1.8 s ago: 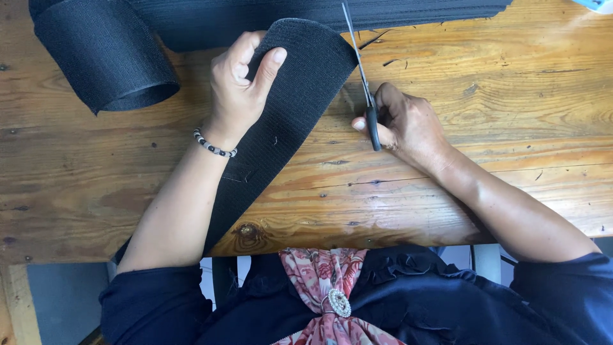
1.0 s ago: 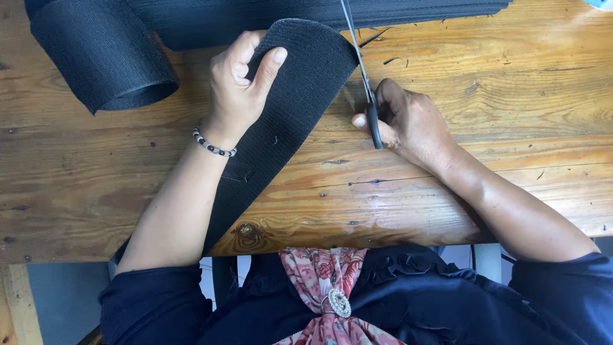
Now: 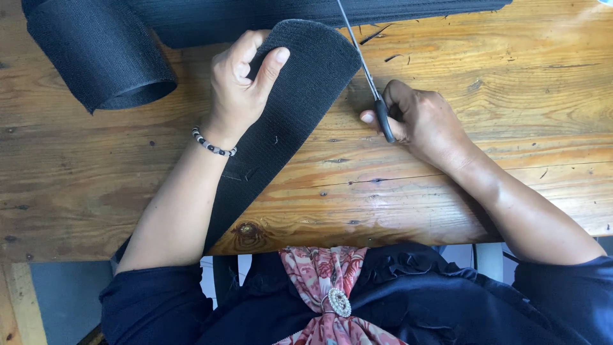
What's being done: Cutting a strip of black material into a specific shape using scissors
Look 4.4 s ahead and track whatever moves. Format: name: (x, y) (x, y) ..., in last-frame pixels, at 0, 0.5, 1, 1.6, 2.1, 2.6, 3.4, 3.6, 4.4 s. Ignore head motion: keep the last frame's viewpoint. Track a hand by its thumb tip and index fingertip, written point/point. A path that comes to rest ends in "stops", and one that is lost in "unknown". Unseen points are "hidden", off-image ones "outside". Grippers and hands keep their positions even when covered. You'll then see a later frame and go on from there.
black-handled scissors: (371, 80) (431, 60) (445, 47) (454, 47) stops
left hand: (282, 51)/(280, 38) (288, 54)/(287, 41) (295, 59)/(295, 47) (282, 50)/(291, 31) (283, 47)/(264, 65) (311, 66)/(308, 50) (311, 64)/(309, 51) (311, 65)/(312, 51) (315, 65)/(311, 61)
right hand: (367, 118)/(393, 114) (456, 85)/(463, 62) (450, 47)/(451, 39) (362, 123)/(357, 76) (351, 136)/(350, 76) (364, 87)/(371, 83) (365, 79)/(375, 79) (363, 79)/(373, 81) (364, 80)/(371, 87)

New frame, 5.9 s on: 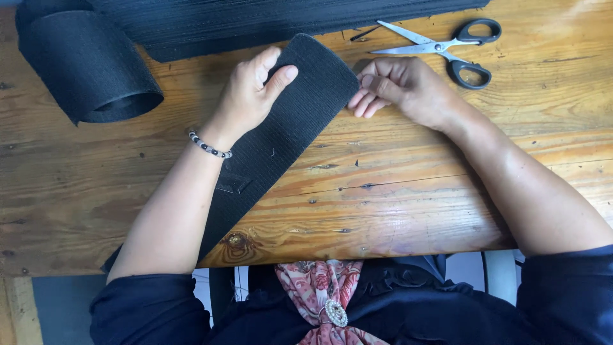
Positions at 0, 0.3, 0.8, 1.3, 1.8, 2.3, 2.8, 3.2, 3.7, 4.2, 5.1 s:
long black fabric strip: (249, 163) (247, 164) (248, 166) (250, 172) (249, 153) (281, 151) (306, 115) (321, 80) (315, 118) (327, 130) (362, 83)
left hand: (295, 69)/(295, 65) (297, 67)/(291, 69) (299, 70)/(291, 72) (304, 105)/(283, 108) (314, 83)/(297, 74) (334, 87)/(314, 85) outside/(255, 25) (242, 32)/(246, 31) (220, 142)/(220, 165) (185, 165)/(182, 150) (214, 115)/(204, 105)
right hand: (361, 79)/(355, 94) (363, 71)/(353, 86) (348, 85)/(352, 93) (367, 82)/(372, 92) (386, 57)/(395, 72) (414, 34)/(419, 54) (374, 121)/(354, 83) (375, 100)/(372, 85) (378, 102)/(365, 74) (384, 108)/(370, 83) (441, 71)/(449, 65)

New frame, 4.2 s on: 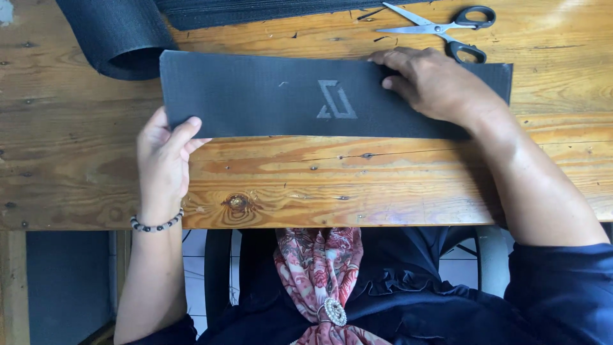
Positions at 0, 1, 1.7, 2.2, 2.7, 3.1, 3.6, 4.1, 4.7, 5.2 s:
long black fabric strip: (333, 98) (368, 54) (367, 52) (367, 55) (318, 124) (299, 125) (292, 127) (264, 116) (258, 112) (259, 113)
left hand: (196, 120)/(194, 106) (226, 82)/(218, 71) (225, 78)/(212, 73) (218, 82)/(203, 84) (176, 153)/(162, 161) (191, 122)/(160, 79) (328, 98)/(324, 91) (281, 87)/(277, 78) (275, 84)/(271, 74) (276, 84)/(272, 75)
right hand: (388, 82)/(375, 59) (442, 46)/(450, 38) (436, 40)/(446, 33) (432, 41)/(439, 35) (357, 104)/(359, 89) (335, 107)/(324, 79) (330, 102)/(340, 87) (389, 48)/(402, 10) (392, 56)/(393, 54) (391, 53)/(398, 59)

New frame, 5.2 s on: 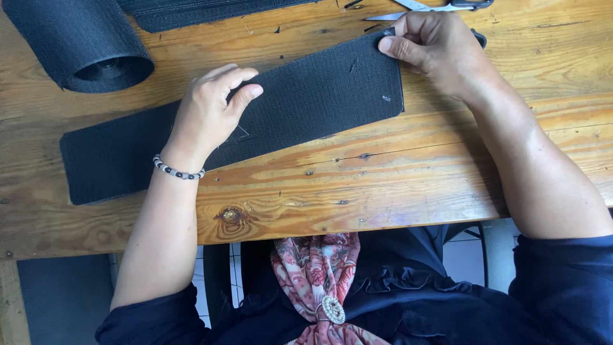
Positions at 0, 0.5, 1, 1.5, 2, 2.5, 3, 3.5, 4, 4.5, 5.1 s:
long black fabric strip: (244, 119) (243, 118) (246, 117) (221, 144) (203, 133) (202, 130) (204, 130) (201, 127) (202, 127) (192, 154) (178, 150)
black-handled scissors: (437, 10) (437, 10) (437, 10) (437, 10) (437, 10) (437, 10) (437, 10) (428, 25) (420, 20) (399, 32) (354, 67)
left hand: (260, 87)/(256, 77) (259, 87)/(255, 77) (267, 83)/(270, 66) (348, 78)/(333, 70) (330, 52)/(296, 59) (325, 44)/(289, 56) (321, 42)/(280, 54) (312, 35)/(273, 48) (313, 39)/(274, 52) (285, 52)/(267, 63) (260, 32)/(245, 41)
right hand: (381, 44)/(390, 50) (379, 43)/(389, 54) (373, 42)/(384, 53) (354, 60)/(359, 67) (355, 86)/(370, 96) (377, 64)/(379, 77) (376, 58)/(382, 77) (460, 32)/(456, 5) (470, 33)/(456, 11) (437, 51)/(438, 28) (369, 103)/(387, 82)

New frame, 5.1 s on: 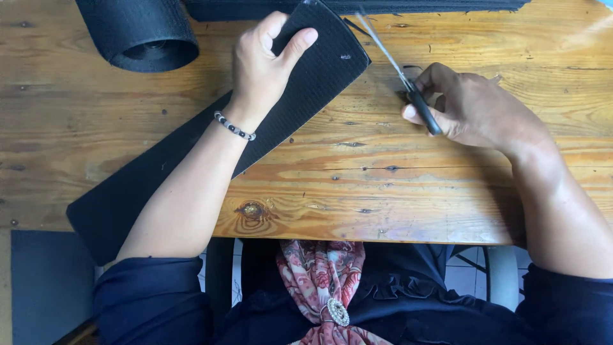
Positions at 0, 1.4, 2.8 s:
black-handled scissors: (403, 78) (386, 88) (385, 87)
left hand: (312, 33)/(293, 39) (311, 34)/(296, 23) (311, 31)/(283, 44)
right hand: (406, 115)/(423, 98) (389, 123)/(407, 122) (388, 123)/(406, 115)

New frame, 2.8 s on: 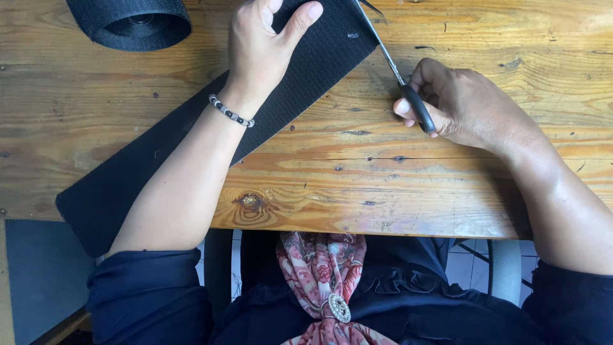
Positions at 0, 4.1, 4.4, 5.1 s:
right hand: (396, 110)/(416, 101) (403, 102)/(429, 97) (404, 100)/(427, 102) (402, 100)/(426, 102)

